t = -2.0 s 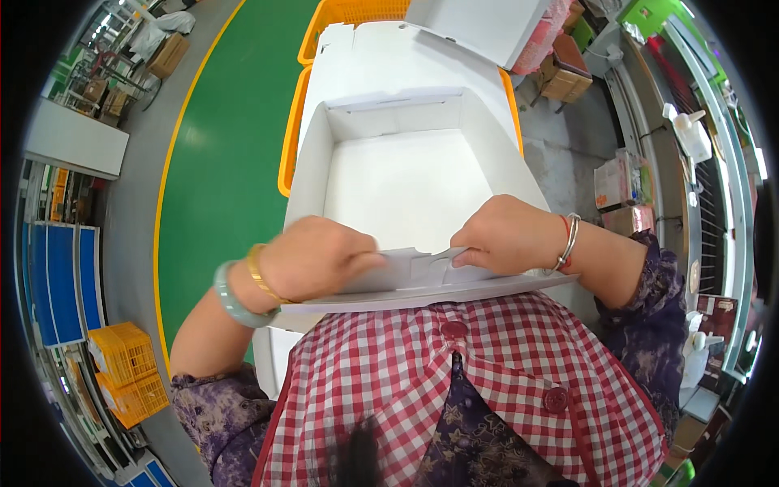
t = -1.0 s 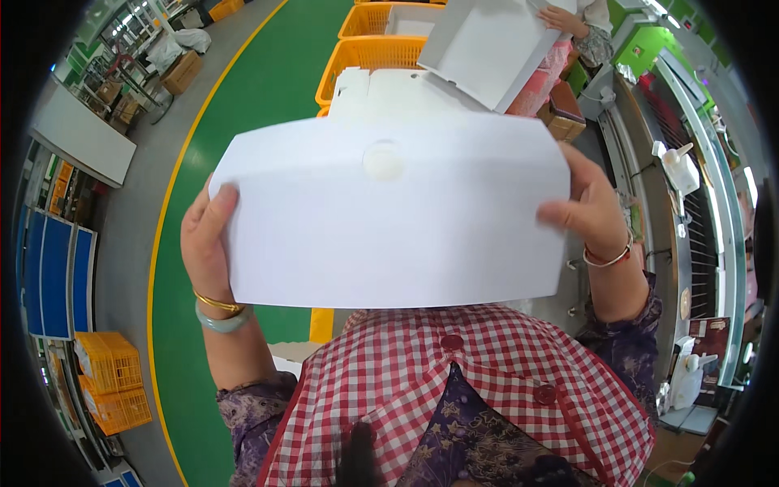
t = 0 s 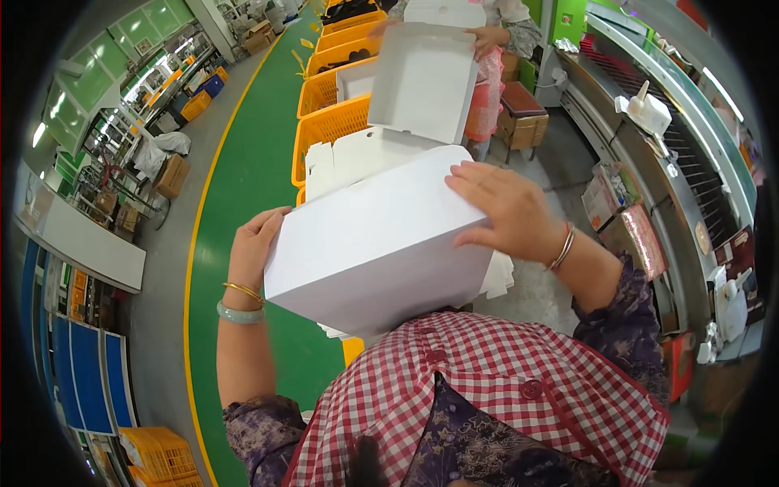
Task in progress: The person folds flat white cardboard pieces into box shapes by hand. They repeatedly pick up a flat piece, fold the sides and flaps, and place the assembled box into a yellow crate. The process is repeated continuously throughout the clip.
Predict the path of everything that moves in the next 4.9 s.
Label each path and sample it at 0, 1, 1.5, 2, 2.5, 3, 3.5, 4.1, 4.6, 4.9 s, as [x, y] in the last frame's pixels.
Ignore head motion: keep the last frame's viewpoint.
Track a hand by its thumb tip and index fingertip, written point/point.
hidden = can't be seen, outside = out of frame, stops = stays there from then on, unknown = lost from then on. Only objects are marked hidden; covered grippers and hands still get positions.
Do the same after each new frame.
white cardboard box: [380, 243] [393, 262] [356, 223] [365, 263] [369, 265] stops
left hand: [280, 217]/[291, 216] [287, 237]/[290, 258] [299, 271]/[293, 272] [363, 347]/[354, 350] [348, 355]/[342, 353] [349, 360]/[343, 358] [354, 351]/[349, 349] [356, 346]/[351, 343] [358, 342]/[353, 340] [352, 347]/[348, 344]
right hand: [460, 236]/[456, 185] [442, 190]/[452, 193] [450, 268]/[453, 253] [444, 306]/[440, 299] [440, 308]/[436, 302] [436, 323]/[443, 306] [433, 319]/[441, 305] [429, 318]/[437, 305] [429, 319]/[438, 306] [439, 313]/[442, 305]

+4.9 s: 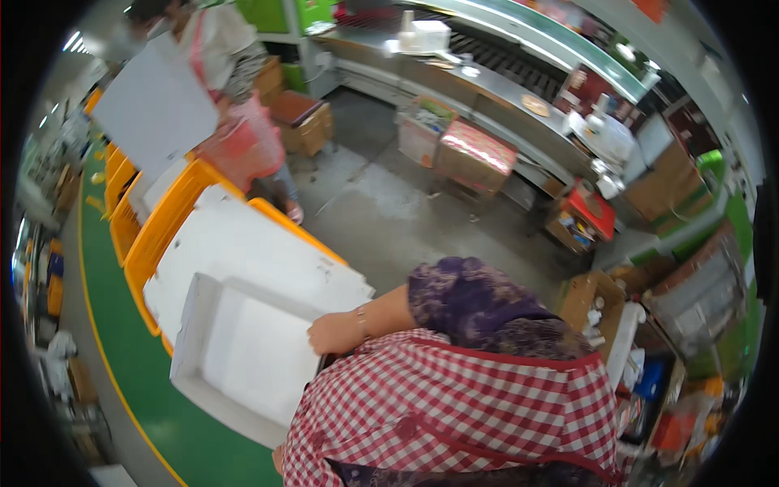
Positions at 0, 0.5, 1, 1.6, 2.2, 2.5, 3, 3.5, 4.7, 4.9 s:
white cardboard box: [250, 357] [233, 372] [246, 436] outside outside outside outside outside outside outside
left hand: [299, 430]/[295, 430] [305, 438]/[301, 439] [304, 430]/[297, 432] outside outside/[403, 485] [407, 483]/[401, 481] [412, 483]/[406, 479] outside/[419, 483] outside outside
right hand: [331, 356]/[327, 349] [340, 339]/[339, 338] [333, 313]/[328, 314] [329, 420]/[328, 426] outside outside outside outside [379, 470]/[370, 465] [384, 469]/[373, 466]

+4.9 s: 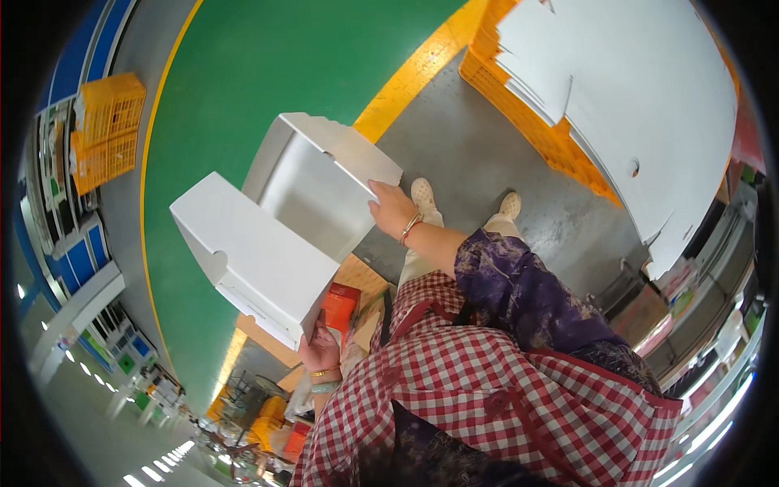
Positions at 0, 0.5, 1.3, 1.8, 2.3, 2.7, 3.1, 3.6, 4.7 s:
white cardboard box: [256, 258] [288, 230] [292, 224] [293, 217] [293, 216] [289, 214] [291, 220] [423, 368] [423, 368]
white cardboard box blank: [639, 97] [639, 97] [639, 97] [639, 97] [639, 97] [639, 97] [639, 97] [639, 97] [706, 104]
left hand: [302, 328]/[306, 310] [324, 289]/[329, 279] [331, 290]/[331, 280] [343, 267]/[348, 259] [342, 263]/[349, 256] [354, 252]/[371, 251] [373, 197]/[360, 196] [444, 24]/[417, 19] unknown
right hand: [370, 203]/[372, 184] [367, 192]/[366, 185] [372, 192]/[371, 176] [371, 182]/[371, 175] [357, 180]/[371, 180] [388, 190]/[395, 177] [545, 248]/[541, 244] [667, 243]/[667, 233] [675, 266]/[683, 242]

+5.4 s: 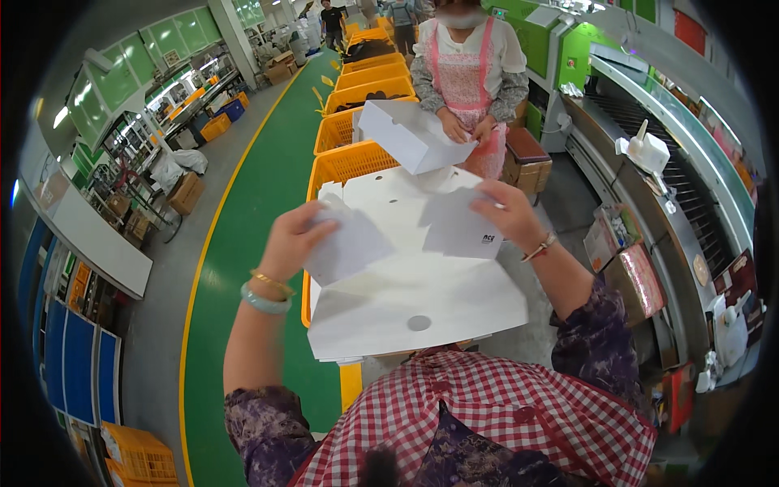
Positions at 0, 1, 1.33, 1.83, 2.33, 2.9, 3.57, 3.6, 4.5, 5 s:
white cardboard box blank: [411, 250] [412, 282] [417, 292] [418, 289] [420, 289] [414, 280] [413, 277] [413, 277] [373, 229] [363, 237]
left hand: [333, 227]/[331, 220] [392, 313]/[393, 304] [403, 328]/[398, 319] [393, 336]/[368, 334] [365, 383]/[372, 354] [353, 341]/[346, 344] [366, 355]/[361, 342] [368, 358]/[363, 345] [260, 225]/[258, 241] [269, 200]/[269, 203]
right hand: [475, 206]/[472, 200] [456, 302]/[462, 293] [456, 319]/[464, 310] [463, 331]/[472, 318] [516, 340]/[503, 326] [493, 312]/[489, 295] [485, 346]/[492, 333] [485, 347]/[494, 334] [435, 148]/[425, 136] [419, 156]/[419, 153]

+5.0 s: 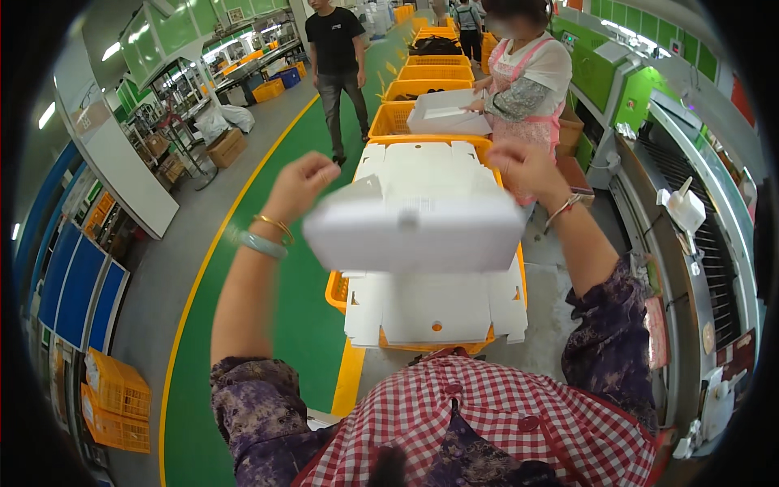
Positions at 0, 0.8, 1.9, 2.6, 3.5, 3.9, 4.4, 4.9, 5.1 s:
white cardboard box blank: [414, 229] [431, 238] [422, 286] [443, 284] [427, 284] [425, 294] [421, 291] [424, 271] [428, 268]
left hand: [335, 170]/[333, 173] [395, 349]/[397, 348] [357, 326]/[347, 317] [359, 348]/[374, 334] [324, 310]/[325, 301] [408, 365]/[377, 359] [363, 341]/[324, 325] [374, 334]/[340, 319] [396, 322]/[387, 312]
right hand: [491, 165]/[490, 162] [403, 308]/[406, 293] [397, 298]/[386, 277] unknown

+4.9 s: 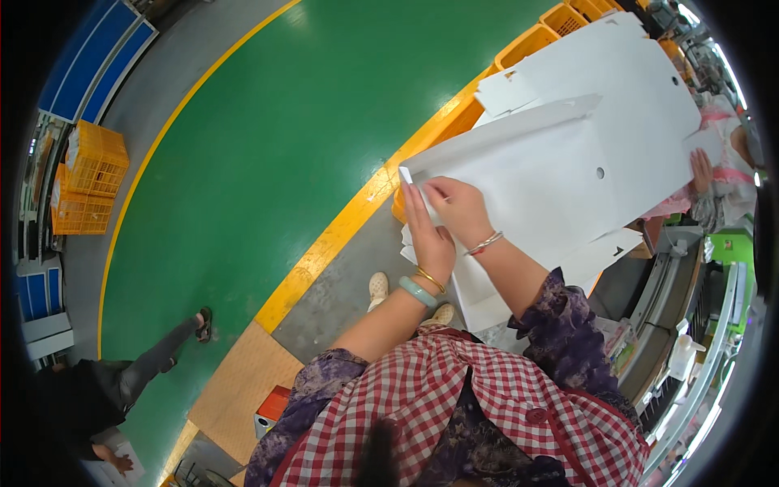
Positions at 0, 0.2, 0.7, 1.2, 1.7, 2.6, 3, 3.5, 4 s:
white cardboard box blank: [523, 201] [527, 201] [522, 213] [517, 211] [522, 221] [501, 223] [495, 214] [512, 203] [519, 211]
left hand: [434, 220]/[416, 186] [459, 222]/[456, 207] [423, 240]/[435, 211] [416, 218]/[420, 213] [418, 229]/[421, 225] [404, 283]/[401, 273] [397, 282]/[391, 272] [393, 270]/[387, 264] [388, 238]/[386, 224]
right hand: [426, 193]/[426, 186] [414, 189]/[426, 194] [433, 217]/[442, 220] [474, 286]/[477, 277] [494, 316]/[499, 314] [475, 331]/[489, 326] [473, 317]/[487, 309] [480, 322]/[495, 317] [482, 319]/[489, 318]

